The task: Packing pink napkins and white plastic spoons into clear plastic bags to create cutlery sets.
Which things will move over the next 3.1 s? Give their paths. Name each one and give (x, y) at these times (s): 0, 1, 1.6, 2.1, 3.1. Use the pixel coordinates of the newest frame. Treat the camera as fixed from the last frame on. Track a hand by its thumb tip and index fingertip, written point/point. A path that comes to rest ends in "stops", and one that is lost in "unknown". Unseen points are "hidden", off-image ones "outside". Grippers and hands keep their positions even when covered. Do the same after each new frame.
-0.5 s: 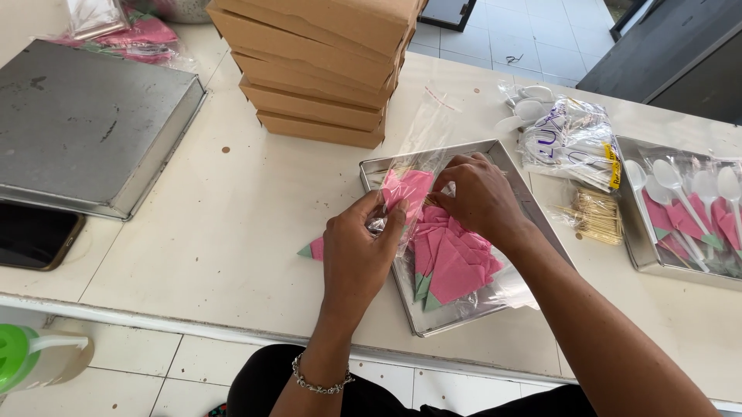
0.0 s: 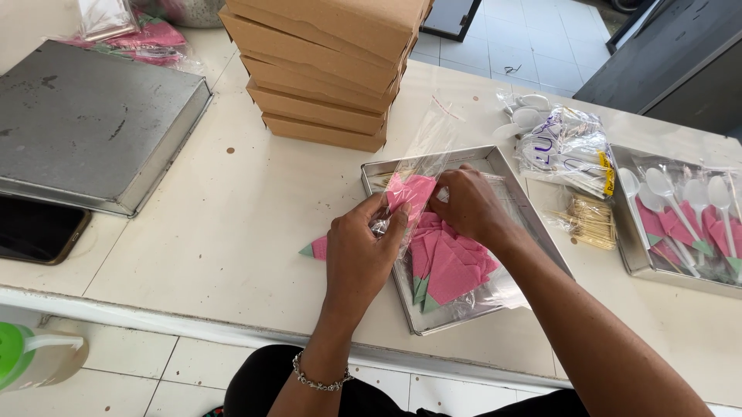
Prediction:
clear plastic bag with a pink napkin inside: (416, 175) (455, 195) (474, 218) (488, 226) (476, 201)
wooden toothpick: hidden (519, 135) (523, 170) (544, 193) hidden
left hand: (408, 206)/(396, 203) (430, 226)/(400, 247) (448, 251)/(396, 258) (451, 260)/(405, 267) (448, 253)/(438, 214)
right hand: (426, 198)/(433, 201) (536, 124)/(539, 107) (549, 163)/(542, 150) (582, 191)/(565, 171) (551, 194)/(534, 175)

